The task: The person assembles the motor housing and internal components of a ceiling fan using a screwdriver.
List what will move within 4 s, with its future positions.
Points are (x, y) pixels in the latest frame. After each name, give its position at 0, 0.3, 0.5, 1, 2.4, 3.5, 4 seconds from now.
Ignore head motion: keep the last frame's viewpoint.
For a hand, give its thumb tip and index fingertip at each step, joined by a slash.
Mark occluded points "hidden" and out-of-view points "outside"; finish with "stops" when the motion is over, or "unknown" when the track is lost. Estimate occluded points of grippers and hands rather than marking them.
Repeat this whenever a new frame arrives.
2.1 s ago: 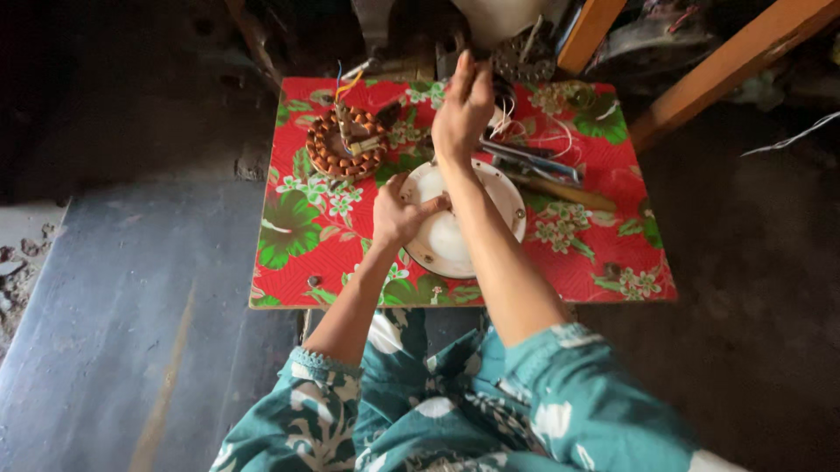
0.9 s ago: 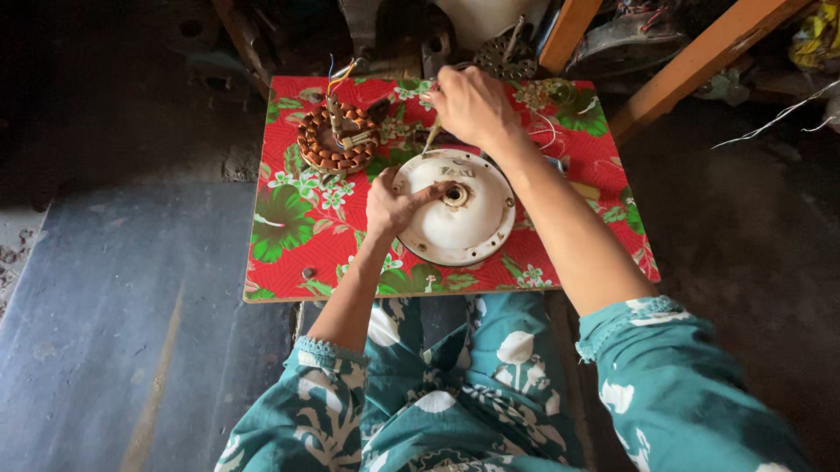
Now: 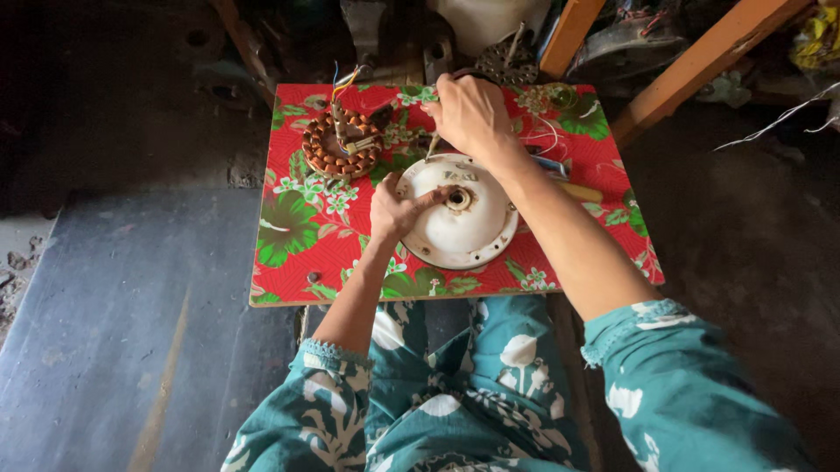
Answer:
yellowish-handled screwdriver: (436, 134) (428, 132) (429, 131) (431, 131) (433, 132) (485, 138) (482, 140)
left hand: (444, 192)/(400, 171) (442, 192)/(408, 177) (443, 191)/(406, 175) (442, 191)/(405, 174) (444, 189)/(404, 172) (419, 168)/(413, 160) (430, 154)/(423, 150)
right hand: (429, 105)/(448, 94) (428, 109)/(438, 95) (422, 114)/(433, 98) (426, 114)/(429, 95) (424, 105)/(442, 82) (486, 119)/(492, 128) (495, 118)/(497, 124)

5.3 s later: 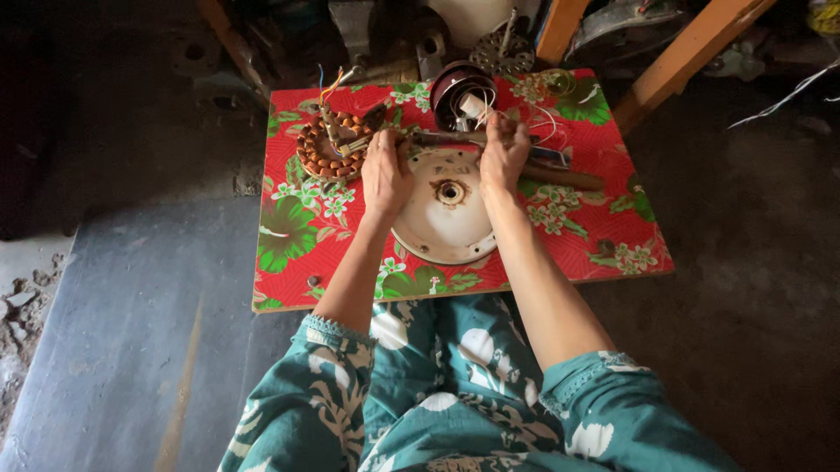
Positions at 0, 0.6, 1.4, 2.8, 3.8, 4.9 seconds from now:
yellowish-handled screwdriver: (472, 136) (427, 143) (434, 145) (488, 155) (485, 153) (486, 127)
left hand: (403, 146)/(398, 140) (409, 145)/(414, 145) (405, 143)/(413, 147) (445, 147)/(439, 140) (463, 143)/(451, 141) (479, 195)/(416, 146)
right hand: (496, 118)/(497, 124) (432, 141)/(430, 130) (427, 143)/(432, 140) (493, 160)/(496, 150) (486, 157)/(494, 142) (486, 125)/(504, 104)

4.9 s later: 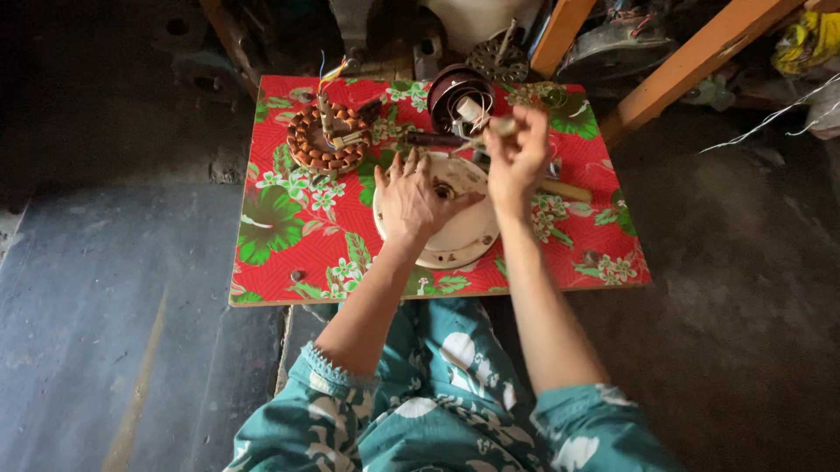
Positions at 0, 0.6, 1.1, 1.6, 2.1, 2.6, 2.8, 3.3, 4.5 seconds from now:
yellowish-handled screwdriver: (490, 134) (465, 126) (466, 127) (460, 132) (452, 130) (460, 128) (460, 127) (469, 125) (465, 143)
right hand: (489, 132)/(510, 112) (470, 119)/(471, 91) (465, 117)/(471, 102) (464, 116)/(474, 108) (446, 110)/(463, 91) (455, 107)/(469, 81) (459, 114)/(472, 100) (455, 98)/(481, 93) (453, 138)/(460, 136)

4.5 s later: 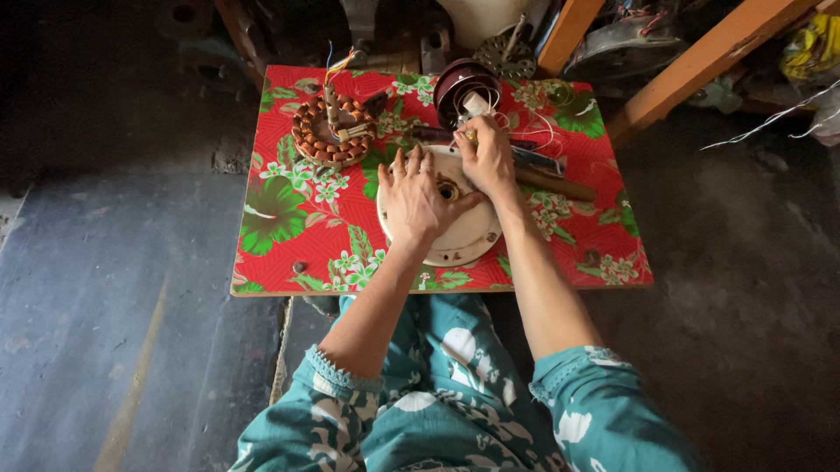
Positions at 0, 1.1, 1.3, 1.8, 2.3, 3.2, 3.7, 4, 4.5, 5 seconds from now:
yellowish-handled screwdriver: (469, 138) (479, 147) (472, 152) (477, 152) (473, 154) (479, 155) stops
left hand: (482, 202)/(423, 148) (455, 162)/(445, 155) (453, 163)/(445, 154) (458, 164)/(448, 154) (452, 164)/(447, 156) (462, 168)/(452, 152) (457, 166)/(454, 156) (458, 168)/(453, 154) (455, 166)/(453, 155) (450, 158)/(445, 150)
right hand: (457, 132)/(464, 130) (459, 148)/(457, 142) (458, 153)/(457, 144) (467, 156)/(465, 149) (464, 158)/(463, 149) (463, 159)/(463, 156) (466, 161)/(465, 156) (469, 159)/(468, 150) (468, 154)/(467, 152) (464, 153)/(466, 155)

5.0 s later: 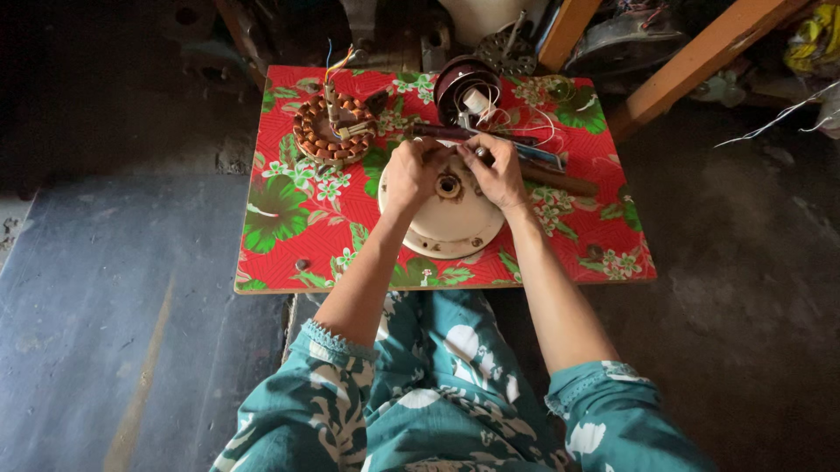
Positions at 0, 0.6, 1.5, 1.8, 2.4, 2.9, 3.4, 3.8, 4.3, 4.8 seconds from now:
white round fan motor housing: (442, 199) (442, 202) (442, 202) (442, 200) (438, 200) (427, 195) (433, 194) (434, 188) stops
yellowish-handled screwdriver: (480, 153) (473, 155) (470, 156) (467, 157) (493, 144) (481, 150) (487, 154) (485, 151) (494, 141) (484, 144)
left hand: (447, 154)/(442, 146) (440, 154)/(444, 144) (445, 149)/(442, 142) (444, 151)/(445, 146) (422, 155)/(391, 138) (396, 184)/(353, 178) (373, 169)/(373, 165) (375, 166)/(375, 159) (381, 171)/(378, 155) (372, 173)/(373, 157)
right hand: (460, 149)/(463, 151) (461, 157)/(461, 145) (458, 158)/(460, 147) (457, 159)/(457, 149) (479, 135)/(488, 137) (469, 143)/(480, 147) (478, 145)/(487, 152) (477, 146)/(488, 153) (481, 139)/(486, 136) (480, 149)/(484, 145)

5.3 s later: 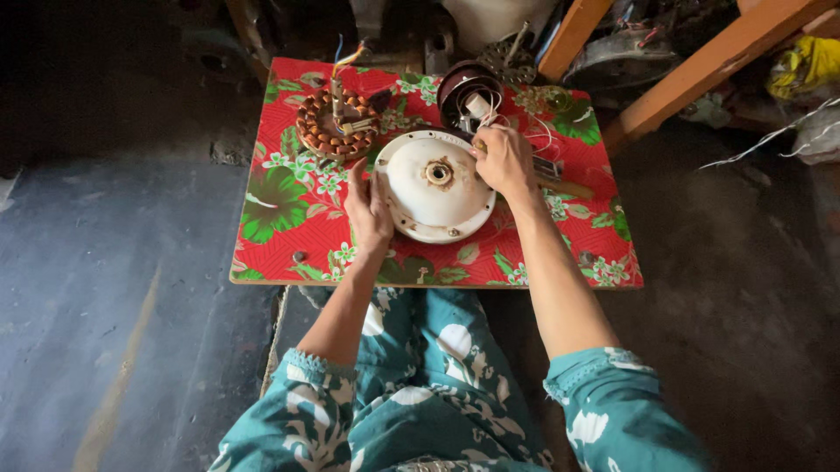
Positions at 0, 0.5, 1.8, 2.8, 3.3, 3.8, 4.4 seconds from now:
yellowish-handled screwdriver: (479, 146) (476, 146) (478, 151) (472, 150) (472, 149) (475, 144) (512, 128)
right hand: (474, 146)/(476, 141) (468, 144)/(467, 136) (465, 146)/(473, 144) (473, 146)/(466, 139) (469, 149)/(464, 140) (466, 142)/(474, 143) (526, 69)/(513, 88)

